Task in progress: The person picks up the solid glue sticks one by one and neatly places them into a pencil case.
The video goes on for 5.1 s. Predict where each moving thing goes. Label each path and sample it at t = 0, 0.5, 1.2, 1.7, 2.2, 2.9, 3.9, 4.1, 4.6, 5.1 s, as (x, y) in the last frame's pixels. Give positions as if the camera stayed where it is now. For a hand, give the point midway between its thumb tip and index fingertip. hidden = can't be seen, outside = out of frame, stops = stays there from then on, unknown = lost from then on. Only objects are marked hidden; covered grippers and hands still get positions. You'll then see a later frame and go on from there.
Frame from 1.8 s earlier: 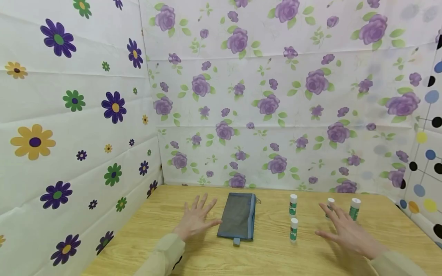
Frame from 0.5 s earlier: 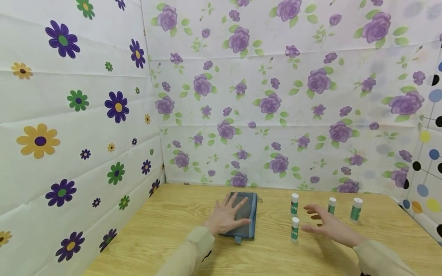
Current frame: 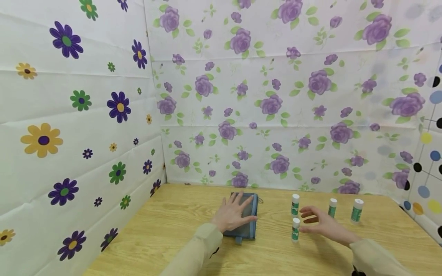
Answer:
green and white glue stick: (296, 230) (296, 230) (296, 230) (296, 230) (295, 229) (295, 229) (292, 228) (292, 226) (290, 223) (287, 220)
left hand: (252, 204) (255, 206) (255, 209) (254, 210) (254, 211) (251, 212) (249, 213) (249, 214) (248, 214) (246, 210)
right hand: (296, 216) (295, 218) (291, 221) (290, 221) (288, 223) (286, 224) (285, 223) (284, 221) (281, 218) (278, 214)

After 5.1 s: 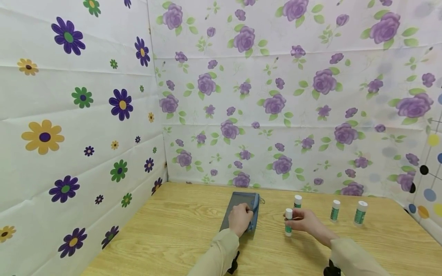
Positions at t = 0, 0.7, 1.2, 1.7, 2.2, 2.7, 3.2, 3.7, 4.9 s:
green and white glue stick: (289, 222) (282, 218) (278, 216) (272, 214) (270, 213) (266, 211) (264, 209) (259, 212) (255, 213)
right hand: (280, 215) (275, 212) (270, 210) (266, 207) (265, 205) (262, 204) (259, 202) (256, 205) (252, 208)

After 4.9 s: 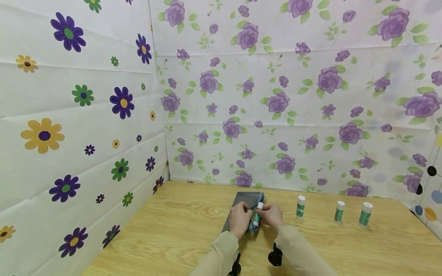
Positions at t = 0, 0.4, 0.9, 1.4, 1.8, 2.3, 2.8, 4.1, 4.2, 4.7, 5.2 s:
right hand: (254, 208) (254, 210) (253, 212) (253, 213) (253, 210) (254, 208) (258, 205) (270, 207) (271, 208) (280, 212) (291, 212)

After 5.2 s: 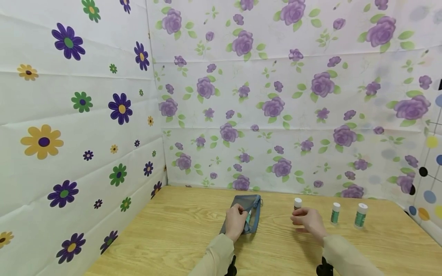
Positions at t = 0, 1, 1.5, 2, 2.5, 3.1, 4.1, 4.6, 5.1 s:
right hand: (288, 214) (297, 211) (298, 207) (296, 204) (295, 203) (294, 203) (293, 203) (291, 201) (289, 199)

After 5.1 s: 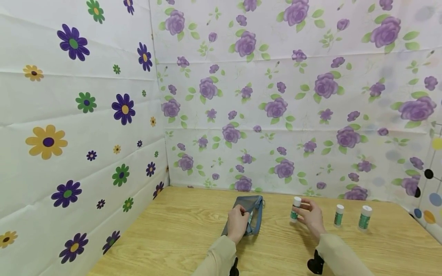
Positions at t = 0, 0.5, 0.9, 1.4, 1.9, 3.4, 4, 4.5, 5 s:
green and white glue stick: (296, 210) (292, 209) (290, 209) (286, 210) (283, 210) (274, 210) (270, 212) (268, 213) (264, 213)
right hand: (291, 201) (289, 201) (286, 201) (284, 201) (281, 201) (273, 201) (269, 203) (267, 205) (263, 205)

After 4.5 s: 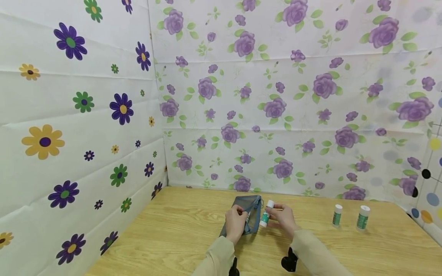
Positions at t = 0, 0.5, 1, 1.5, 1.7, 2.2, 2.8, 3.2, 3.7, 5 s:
green and white glue stick: (267, 213) (263, 214) (260, 215) (257, 217) (258, 217) (257, 218) (256, 218) (256, 220) (251, 219) (251, 218)
right hand: (265, 205) (261, 205) (259, 207) (256, 208) (256, 208) (255, 209) (253, 211) (254, 213) (254, 212) (267, 204)

